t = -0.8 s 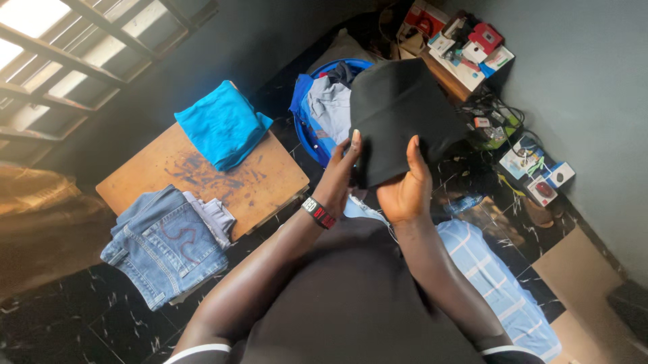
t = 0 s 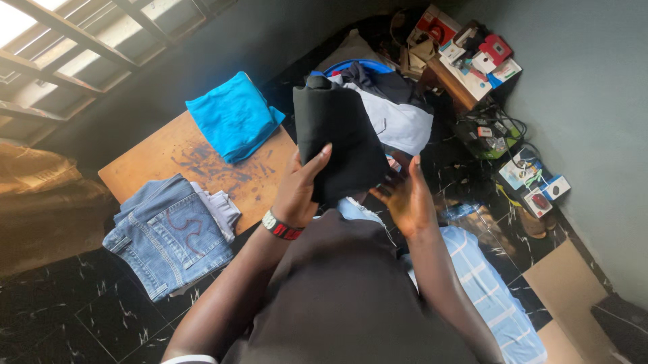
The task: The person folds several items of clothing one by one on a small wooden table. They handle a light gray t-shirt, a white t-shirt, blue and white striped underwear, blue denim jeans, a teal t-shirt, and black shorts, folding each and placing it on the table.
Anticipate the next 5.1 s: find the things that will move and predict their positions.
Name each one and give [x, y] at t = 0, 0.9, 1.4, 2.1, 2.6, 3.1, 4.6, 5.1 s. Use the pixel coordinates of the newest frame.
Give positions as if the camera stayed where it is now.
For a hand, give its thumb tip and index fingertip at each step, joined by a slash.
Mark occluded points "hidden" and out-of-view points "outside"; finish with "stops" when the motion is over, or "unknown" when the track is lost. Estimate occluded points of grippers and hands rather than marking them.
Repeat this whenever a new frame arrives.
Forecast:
black shorts: [339, 140] [265, 171] [243, 112] [251, 102] stops
light gray t-shirt: [397, 121] [397, 121] [397, 121] [397, 121] [397, 121] [397, 121] [448, 0] outside
left hand: [328, 149]/[333, 135] [208, 171]/[221, 161] [191, 112]/[195, 109] [239, 131]/[220, 112] [242, 134]/[222, 114] [243, 127]/[229, 111] [375, 169]/[363, 164] [383, 148]/[374, 142]
right hand: [417, 158]/[386, 155] [263, 143]/[260, 148] [229, 85]/[238, 84] [245, 128]/[237, 100] [261, 131]/[255, 104] [343, 157]/[345, 144] [424, 98]/[423, 89] [424, 98]/[423, 98]

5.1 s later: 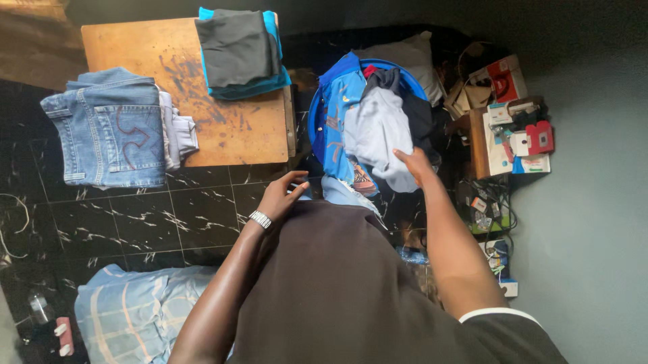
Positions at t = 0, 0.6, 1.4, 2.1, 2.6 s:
light gray t-shirt: [381, 134] [325, 158] [298, 166] [265, 152] [300, 158]
left hand: [306, 185]/[305, 172] [280, 139]/[299, 136] [245, 223]/[253, 190] [240, 163]/[249, 165] [258, 180]/[263, 177]
right hand: [394, 150]/[396, 148] [338, 184]/[339, 159] [275, 192]/[283, 179] [236, 186]/[250, 164] [300, 179]/[308, 173]

